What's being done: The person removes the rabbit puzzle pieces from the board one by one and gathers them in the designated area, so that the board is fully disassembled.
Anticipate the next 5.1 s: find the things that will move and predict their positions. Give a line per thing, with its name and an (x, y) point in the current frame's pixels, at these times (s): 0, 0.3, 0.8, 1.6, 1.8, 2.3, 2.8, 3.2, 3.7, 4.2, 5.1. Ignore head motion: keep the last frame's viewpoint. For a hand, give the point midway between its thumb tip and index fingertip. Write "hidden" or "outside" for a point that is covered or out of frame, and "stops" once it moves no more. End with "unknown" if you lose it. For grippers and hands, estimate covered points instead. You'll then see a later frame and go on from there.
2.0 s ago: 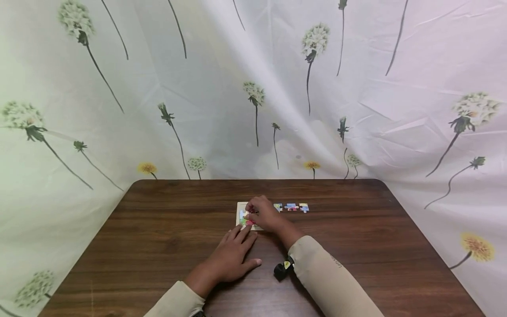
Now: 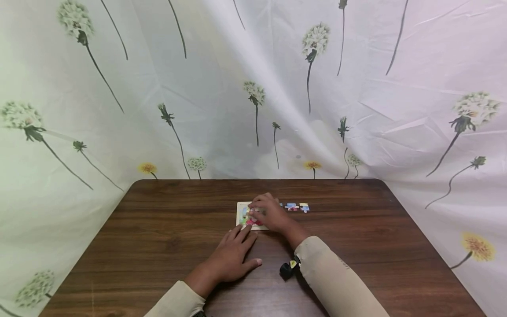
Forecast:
light blue and yellow puzzle piece: (246, 211) (251, 211) (263, 211) (278, 212) (278, 214) stops
right hand: (238, 210) (243, 210) (251, 212) (270, 214) stops

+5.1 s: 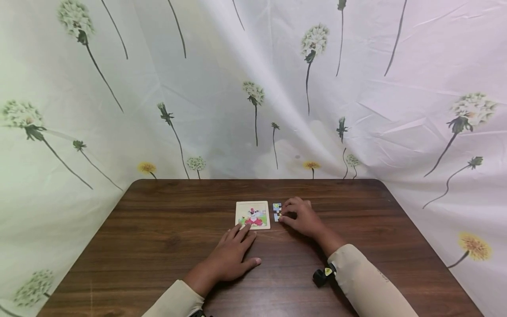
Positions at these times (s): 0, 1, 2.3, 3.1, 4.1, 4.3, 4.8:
right hand: (269, 218) (249, 213) (240, 212) stops

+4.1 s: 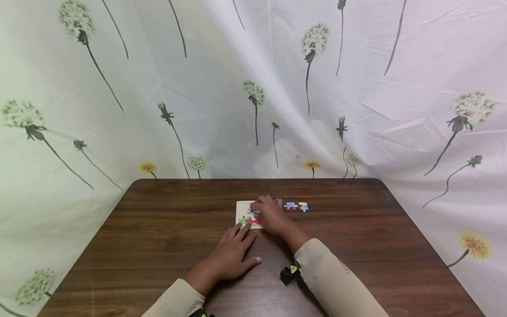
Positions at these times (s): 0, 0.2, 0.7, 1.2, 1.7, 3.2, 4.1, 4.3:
rabbit face puzzle piece: (253, 212) (252, 212) (254, 212) (261, 210) (279, 212) (291, 216) stops
right hand: (242, 210) (242, 210) (243, 209) (251, 206) (268, 207) (284, 216) stops

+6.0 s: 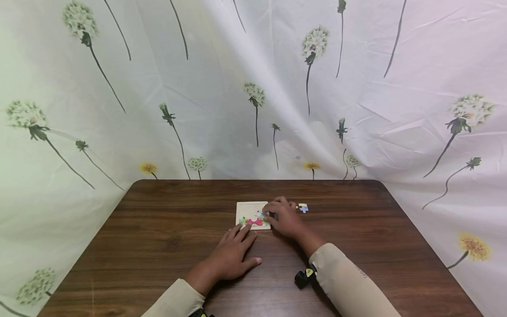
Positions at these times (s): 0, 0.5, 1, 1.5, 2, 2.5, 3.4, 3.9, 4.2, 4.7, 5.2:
pale blue and white puzzle piece: (261, 214) (261, 215) (261, 214) (261, 214) (263, 214) (267, 212) (287, 211) (300, 212) (303, 213) stops
right hand: (252, 215) (252, 216) (252, 215) (252, 214) (255, 214) (260, 212) (280, 211) (293, 213) (296, 214) stops

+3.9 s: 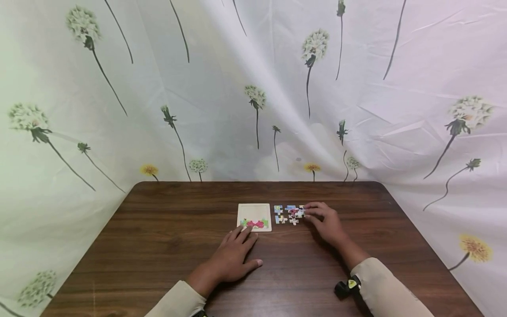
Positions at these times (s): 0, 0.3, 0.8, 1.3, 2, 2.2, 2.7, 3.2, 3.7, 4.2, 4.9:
right hand: (294, 214) (297, 216) (299, 217) (298, 219) (298, 219) (298, 218) (297, 215) (282, 212) (263, 212) (253, 213) (240, 218)

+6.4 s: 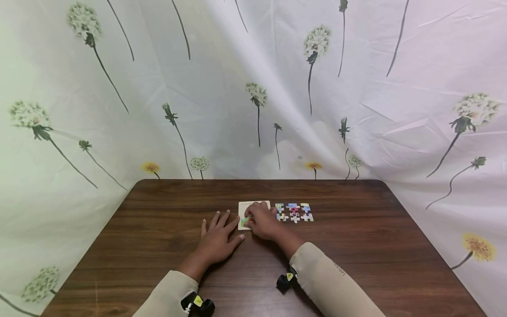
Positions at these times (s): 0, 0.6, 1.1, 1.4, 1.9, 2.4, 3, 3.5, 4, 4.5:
green corner puzzle piece: (246, 221) (245, 221) (245, 220) (245, 221) (245, 220) (252, 219) (265, 221) (277, 224) (281, 225) (281, 227)
right hand: (234, 220) (234, 220) (234, 219) (234, 220) (234, 219) (241, 216) (254, 218) (265, 222) (270, 223) (270, 225)

